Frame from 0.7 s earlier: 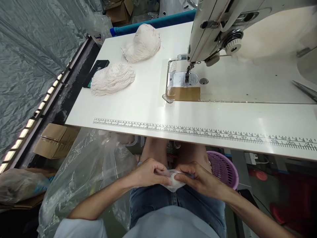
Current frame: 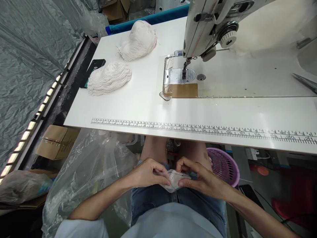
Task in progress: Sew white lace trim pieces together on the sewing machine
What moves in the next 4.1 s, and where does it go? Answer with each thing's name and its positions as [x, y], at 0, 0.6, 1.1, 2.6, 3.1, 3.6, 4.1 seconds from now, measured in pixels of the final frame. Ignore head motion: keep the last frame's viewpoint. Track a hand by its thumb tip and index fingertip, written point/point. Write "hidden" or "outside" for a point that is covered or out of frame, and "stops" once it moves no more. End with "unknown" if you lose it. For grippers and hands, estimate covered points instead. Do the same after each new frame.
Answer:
white lace and mesh cup piece: [173, 180] [173, 181] [172, 179] [173, 186] [177, 202] [178, 181] [177, 178]
left hand: [172, 183]/[170, 182] [173, 183]/[172, 180] [172, 180]/[170, 181] [173, 186]/[169, 188] [180, 213]/[177, 212] [177, 187]/[177, 185] [175, 184]/[175, 181]
right hand: [178, 179]/[181, 175] [176, 174]/[177, 177] [180, 174]/[181, 180] [175, 192]/[181, 191] [185, 202]/[195, 214] [183, 186]/[180, 186] [180, 178]/[180, 180]

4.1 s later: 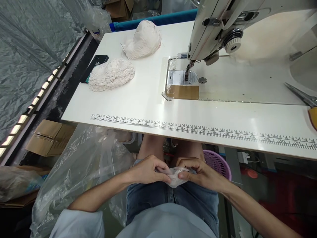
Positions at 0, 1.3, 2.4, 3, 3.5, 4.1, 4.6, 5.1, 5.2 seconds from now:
white lace and mesh cup piece: [176, 177] [179, 181] [179, 174] [177, 175] [175, 174] [173, 176] [170, 173] [169, 177] [169, 178]
left hand: [173, 182]/[173, 179] [180, 184]/[171, 182] [164, 179]/[167, 175] [159, 179]/[165, 174] [160, 182]/[168, 173] [164, 183]/[169, 176] [167, 182]/[169, 175] [167, 180]/[166, 177] [167, 180]/[165, 178]
right hand: [178, 177]/[178, 179] [180, 179]/[180, 183] [193, 166]/[194, 170] [190, 166]/[192, 169] [186, 168]/[189, 172] [180, 170]/[183, 174] [174, 169]/[175, 175] [170, 178]/[174, 178] [171, 177]/[175, 179]

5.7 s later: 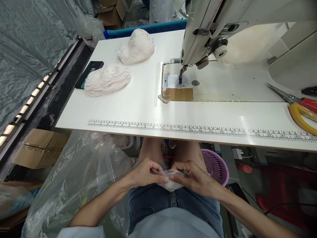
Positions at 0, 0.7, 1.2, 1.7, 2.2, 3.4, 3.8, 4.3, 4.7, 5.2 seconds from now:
white lace and mesh cup piece: [172, 180] [170, 179] [169, 179] [168, 179] [171, 178] [145, 161] [116, 80] [134, 46] [132, 42] [132, 42]
left hand: [170, 182]/[166, 182] [167, 181]/[165, 180] [169, 185]/[166, 182] [168, 180]/[165, 180] [170, 179]/[164, 180] [126, 178]/[140, 163] [69, 94]/[89, 78] [117, 41]/[109, 28] [116, 74]/[117, 70] [108, 68]/[113, 70]
right hand: [168, 178]/[173, 180] [175, 178]/[174, 178] [173, 177]/[176, 180] [172, 181]/[172, 181] [171, 180]/[173, 181] [141, 146]/[156, 154] [119, 28]/[129, 48] [146, 16]/[150, 14] [128, 56]/[127, 56] [119, 66]/[116, 65]

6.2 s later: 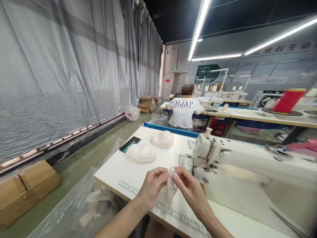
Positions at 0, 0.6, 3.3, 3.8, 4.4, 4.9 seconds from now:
white lace trim piece: [170, 184] [137, 180] [185, 185] stops
white lace trim piece: [173, 184] [301, 236] [233, 204] stops
sheer white mesh piece: hidden hidden [249, 201] [245, 192] outside outside
left hand: [169, 172]/[169, 174] [134, 165]/[139, 164] [235, 193]/[231, 189] [238, 190]/[237, 187] [239, 179]/[242, 182] outside
right hand: [174, 173]/[174, 177] [315, 228]/[313, 234] [307, 208]/[286, 202] [258, 187]/[252, 189] outside outside

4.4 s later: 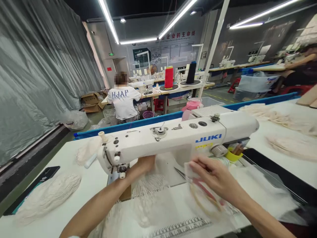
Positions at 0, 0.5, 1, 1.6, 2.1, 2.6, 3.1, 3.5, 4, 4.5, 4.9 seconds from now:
sheer white mesh piece: [203, 192] [195, 205] [135, 225] outside outside outside outside [112, 218] [114, 215] [87, 220] [87, 220]
sheer white mesh piece: hidden hidden hidden hidden hidden hidden hidden [148, 168] [156, 167] [163, 210] [152, 211]
left hand: [153, 158]/[157, 157] [188, 196]/[185, 179] outside outside outside outside [85, 224]/[92, 229] [100, 196]/[106, 197] [110, 206]/[116, 195] [150, 186]/[155, 180] [150, 210]/[152, 216]
right hand: [191, 164]/[195, 173] [179, 172]/[190, 185] [139, 189]/[149, 199] outside [114, 237]/outside outside outside [145, 173]/[147, 170] [157, 158]/[156, 160] [171, 204]/[163, 205] [146, 217]/[149, 194]

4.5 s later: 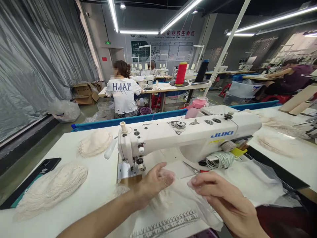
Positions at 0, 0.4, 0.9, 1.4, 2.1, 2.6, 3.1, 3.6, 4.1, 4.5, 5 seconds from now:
sheer white mesh piece: [196, 198] [178, 200] [174, 219] [168, 212] outside [143, 227] [150, 227] outside [176, 219] [231, 229] outside
left hand: [175, 177]/[173, 172] [178, 199]/[177, 205] [166, 218]/[164, 213] [153, 202]/[151, 207] [157, 213]/[167, 225] [123, 215]/[134, 214] [146, 219]/[150, 219] [147, 217]/[148, 232] [166, 200]/[169, 201] unknown
right hand: [203, 193]/[195, 194] [175, 205]/[170, 185] [181, 199]/[179, 207] [186, 211]/[193, 222] outside [152, 213]/[158, 220] [153, 198]/[159, 208] [164, 209]/[158, 202] [180, 214]/[184, 215] [240, 217]/[240, 225] [314, 206]/outside

